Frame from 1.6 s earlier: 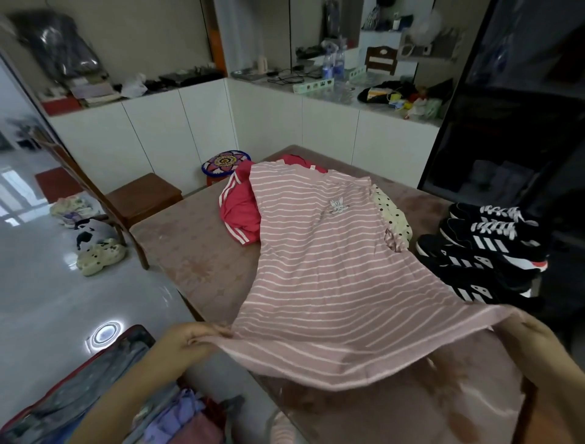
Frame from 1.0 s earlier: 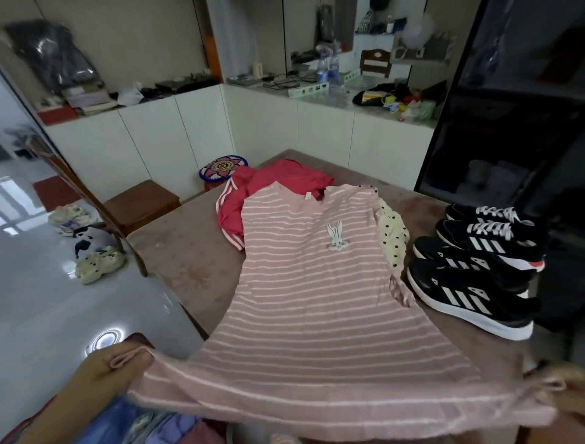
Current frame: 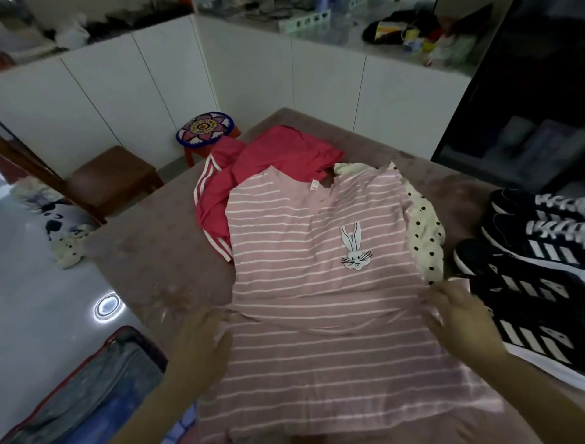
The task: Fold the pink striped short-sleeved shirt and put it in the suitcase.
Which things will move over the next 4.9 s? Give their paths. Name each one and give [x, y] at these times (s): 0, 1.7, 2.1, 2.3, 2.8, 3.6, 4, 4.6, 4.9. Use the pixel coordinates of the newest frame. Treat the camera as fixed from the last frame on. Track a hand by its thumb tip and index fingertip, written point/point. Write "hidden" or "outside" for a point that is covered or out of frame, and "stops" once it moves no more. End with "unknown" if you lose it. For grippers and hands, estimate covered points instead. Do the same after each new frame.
pink striped short-sleeved shirt: [324, 309] hidden hidden hidden [342, 354] [342, 330] [341, 287] [327, 260] [321, 262]

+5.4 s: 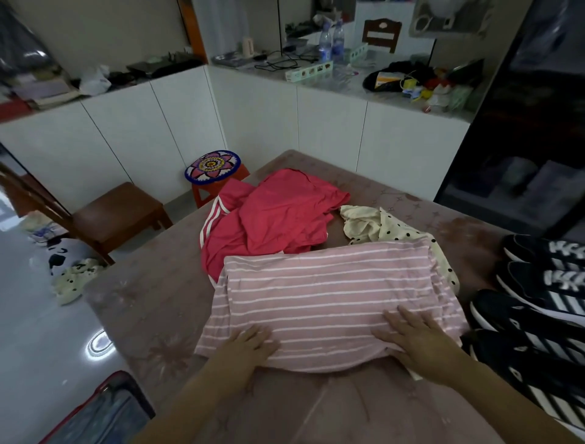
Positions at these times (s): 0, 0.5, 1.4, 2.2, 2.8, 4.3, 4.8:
pink striped short-sleeved shirt: [329, 307] [344, 431] [350, 435] [350, 436] outside [386, 437] [396, 439]
left hand: [251, 369]/[271, 350] outside [242, 384]/[261, 347] [186, 397]/[244, 386] [315, 353]/[338, 358] [429, 345]/[431, 343] [296, 420]/[346, 397]
right hand: [389, 334]/[374, 315] outside outside outside outside outside outside

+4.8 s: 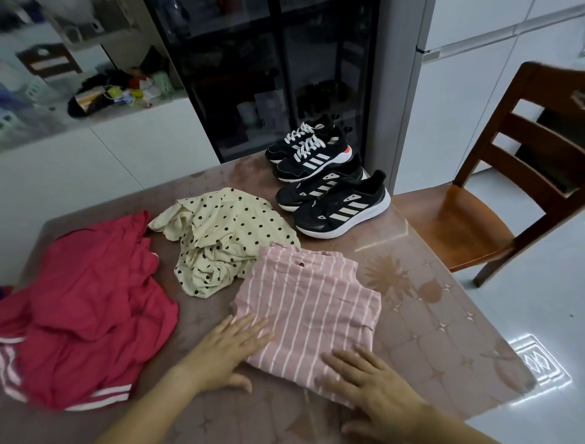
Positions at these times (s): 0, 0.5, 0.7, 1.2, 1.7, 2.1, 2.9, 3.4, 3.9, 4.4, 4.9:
pink striped short-sleeved shirt: [306, 316] [311, 341] [321, 375] [320, 366] [319, 368] [321, 367] [333, 384] outside outside outside outside
left hand: [253, 389]/[269, 334] [261, 400]/[272, 372] [283, 432]/[268, 422] [274, 330]/[264, 336] [309, 379]/[308, 344] [310, 380]/[307, 348] [280, 380]/[249, 398] outside outside outside outside
right hand: [341, 425]/[322, 375] [370, 396]/[345, 391] [397, 409]/[375, 412] [376, 318]/[374, 320] [336, 373]/[333, 348] [334, 372]/[334, 344] [367, 356]/[384, 335] outside/[271, 441] outside outside outside

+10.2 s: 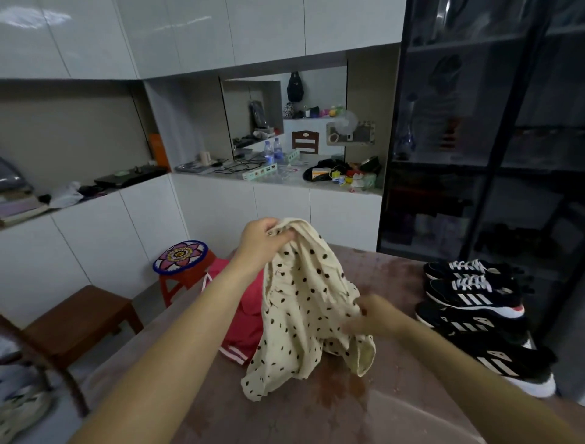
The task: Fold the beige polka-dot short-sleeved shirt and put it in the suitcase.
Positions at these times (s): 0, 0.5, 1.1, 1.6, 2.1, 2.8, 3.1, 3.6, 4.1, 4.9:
beige polka-dot short-sleeved shirt: [306, 307] [299, 347] [277, 311] [293, 301] [299, 284] [303, 262] [311, 251] [281, 285] [242, 312] [288, 283]
left hand: [296, 230]/[292, 233] [321, 291]/[310, 267] [266, 217]/[253, 226] [237, 242]/[224, 245] [255, 192]/[238, 207] [220, 143]/[219, 148] [218, 139]/[218, 146] [203, 153]/[205, 157] [260, 178]/[255, 183] [219, 173]/[217, 181]
right hand: [343, 328]/[360, 325] [306, 277]/[318, 279] [326, 279]/[342, 296] [387, 223]/[384, 229] [392, 226]/[398, 220] [367, 205]/[388, 171] [433, 178]/[438, 173] [486, 156]/[468, 162] [264, 289]/[291, 297] [394, 223]/[397, 227]

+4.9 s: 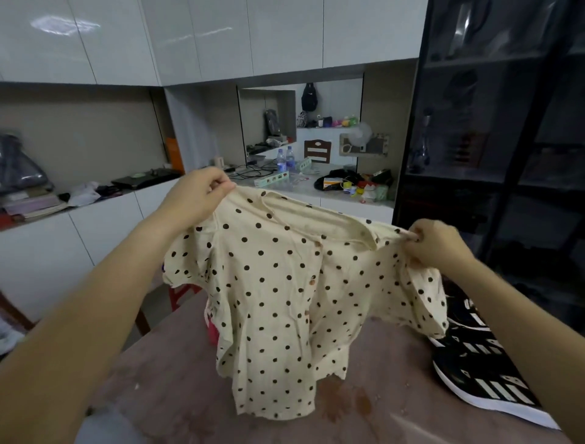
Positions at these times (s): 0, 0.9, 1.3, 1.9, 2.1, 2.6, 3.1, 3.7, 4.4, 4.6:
beige polka-dot short-sleeved shirt: [297, 293] [326, 338] [324, 391] [323, 403] [325, 401] [329, 417] [341, 415] [336, 410] [331, 415] [331, 415]
left hand: [236, 182]/[234, 190] [245, 236]/[233, 246] [260, 290]/[258, 285] [239, 432]/[227, 427] [227, 435]/outside [239, 413]/[222, 401] [234, 349]/[231, 353] [226, 303]/[225, 303] [322, 297]/[323, 297] [370, 303]/[368, 301]
right hand: [409, 238]/[412, 243] [394, 231]/[406, 235] [366, 307]/[368, 288] [405, 409]/[415, 421] [415, 398]/[426, 415] [449, 440]/[463, 425] outside outside [393, 408]/[391, 403] [438, 429]/[434, 416]

